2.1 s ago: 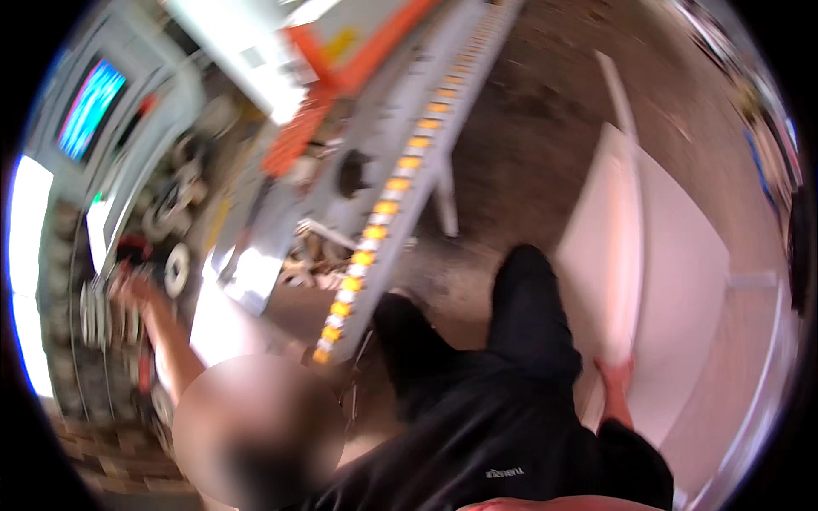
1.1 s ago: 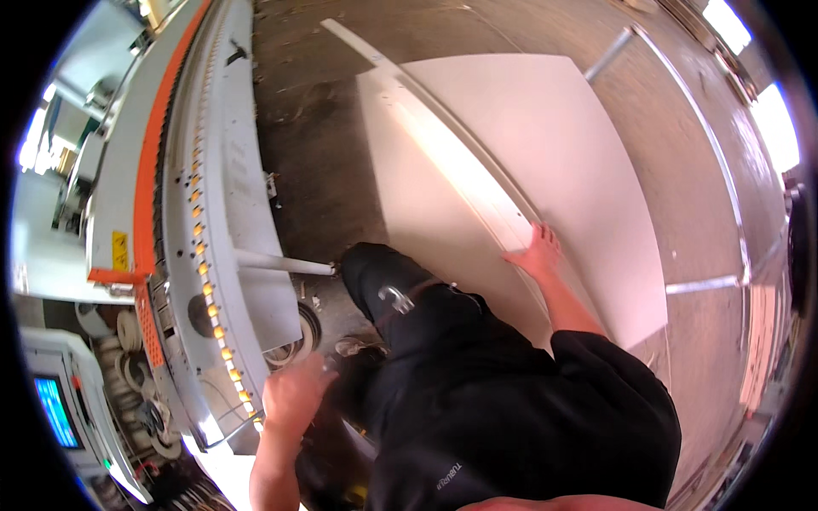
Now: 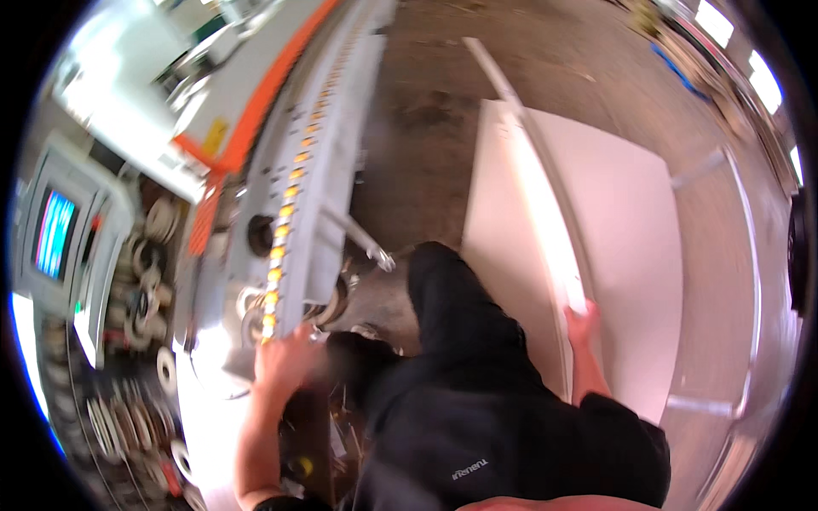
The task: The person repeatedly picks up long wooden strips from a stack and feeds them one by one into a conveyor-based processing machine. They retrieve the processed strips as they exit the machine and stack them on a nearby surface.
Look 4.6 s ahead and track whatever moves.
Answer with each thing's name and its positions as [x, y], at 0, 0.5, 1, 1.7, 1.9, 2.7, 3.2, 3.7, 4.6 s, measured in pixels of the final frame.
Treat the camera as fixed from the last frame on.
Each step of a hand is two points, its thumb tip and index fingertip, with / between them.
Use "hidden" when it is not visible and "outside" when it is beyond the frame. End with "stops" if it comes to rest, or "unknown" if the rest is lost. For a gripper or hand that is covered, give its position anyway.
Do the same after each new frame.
metal air blow gun: [320, 335] [122, 352] [111, 346] [120, 349] stops
long white wooden strip: [559, 249] [511, 167] [442, 111] [284, 328] [278, 391] [210, 371] [203, 368] [195, 372] [193, 343]
left hand: [312, 351]/[302, 341] [134, 353]/[127, 351] [120, 336]/[117, 339] [263, 370]/[247, 360] [367, 372]/[356, 354] [226, 429]/[213, 419] [208, 328]/[201, 324] [199, 321]/[195, 320] [204, 279]/[200, 278]
right hand: [563, 307]/[582, 298] [559, 268]/[574, 257] [571, 268]/[582, 245] [482, 301]/[477, 274] [415, 331]/[395, 311] [406, 331]/[419, 324] [422, 310]/[435, 307] [416, 304]/[427, 302] [417, 302]/[428, 300]

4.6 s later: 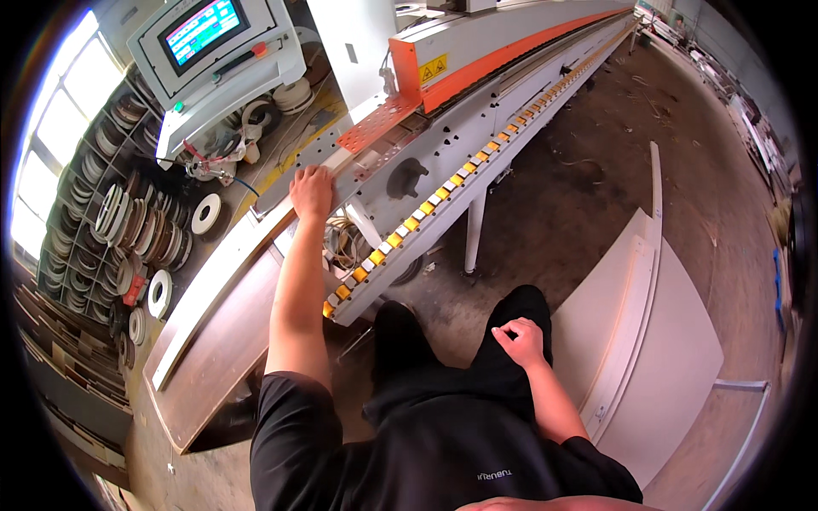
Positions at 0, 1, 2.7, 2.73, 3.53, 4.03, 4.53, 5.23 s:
long white wooden strip: [276, 217] [293, 202] [342, 167] [342, 167] hidden hidden hidden hidden
long white wooden strip: [622, 330] [622, 330] [622, 330] [622, 330] [622, 330] [622, 330] [611, 351] [543, 297]
left hand: [331, 175]/[328, 171] [256, 248]/[250, 241] [562, 324]/[575, 304] [569, 337]/[585, 319] [593, 405]/[614, 397] [486, 361]/[496, 356] [487, 376]/[495, 369] [519, 370]/[531, 363]
right hand: [497, 330]/[505, 335] [502, 330]/[508, 334] [424, 378]/[408, 365] [423, 380]/[407, 369] [450, 377]/[443, 372] [566, 364]/[580, 352] [567, 404]/[591, 394] [567, 369]/[580, 360]

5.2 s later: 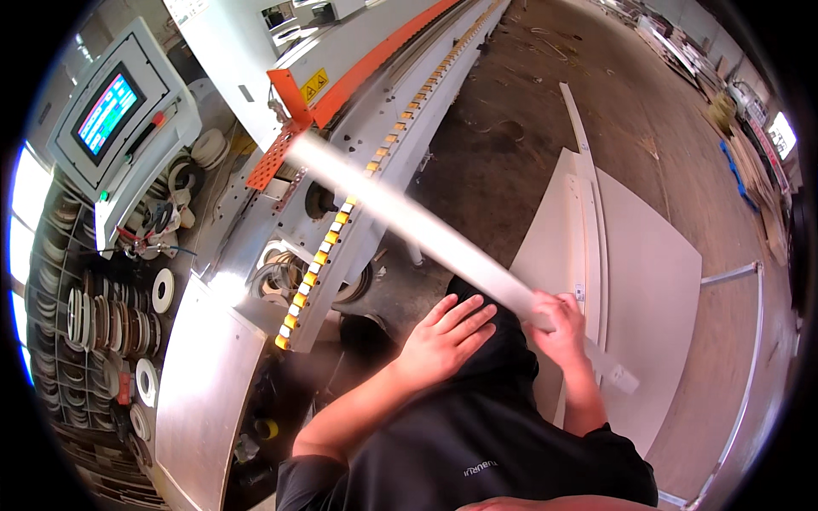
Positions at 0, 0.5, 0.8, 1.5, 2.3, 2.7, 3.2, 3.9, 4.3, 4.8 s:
long white wooden strip: [473, 263] [375, 301] [252, 285] [225, 290] [216, 278] [226, 254] [236, 233] [229, 248] [249, 210] [269, 184]
left hand: [478, 340]/[486, 330] [329, 340]/[325, 330] [231, 347]/[224, 336] [244, 269]/[239, 261] [234, 245]/[233, 246] [258, 207]/[255, 208] [242, 239]/[237, 233] [204, 318]/[202, 319] [221, 274]/[220, 277] [239, 245]/[234, 240]
right hand: [532, 323]/[540, 310] [434, 323]/[436, 301] [438, 331]/[439, 315] [459, 329]/[462, 317] [455, 324]/[459, 315] [457, 320]/[462, 314] [462, 317]/[466, 312] [457, 319]/[462, 314] [456, 318]/[461, 314] [495, 298]/[500, 292]

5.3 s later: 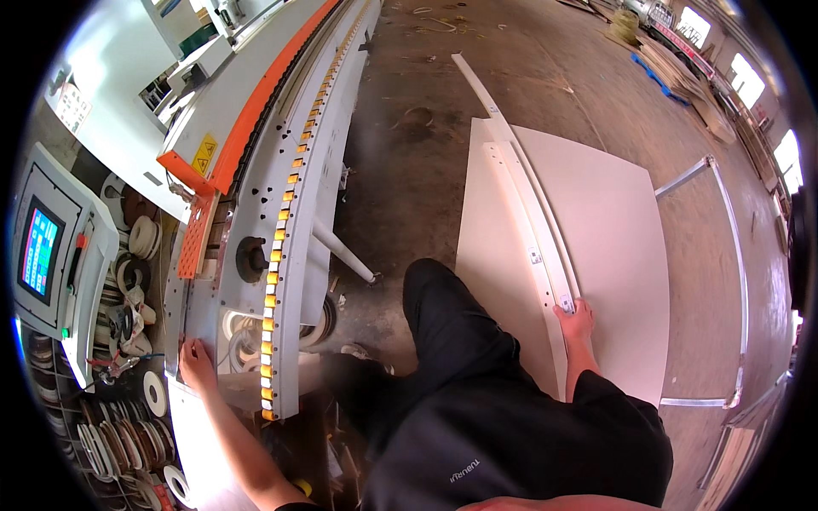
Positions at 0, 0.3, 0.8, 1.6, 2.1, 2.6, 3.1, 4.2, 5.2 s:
long white wooden strip: [553, 262] [549, 258] [467, 231] [305, 358] [225, 368] [222, 377] [192, 381] [173, 392] [175, 381]
left hand: [195, 341]/[195, 342] [197, 340]/[198, 341] [233, 340]/[226, 330] [287, 402]/[276, 394] [238, 421]/[224, 413] [246, 342]/[232, 335] [207, 388]/[197, 383] [193, 342]/[191, 344] [193, 342]/[190, 345]
right hand: [557, 310]/[576, 301] [551, 303]/[566, 294] [525, 287]/[541, 265] [394, 353]/[388, 332] [417, 342]/[417, 331] [420, 335]/[424, 327] stops

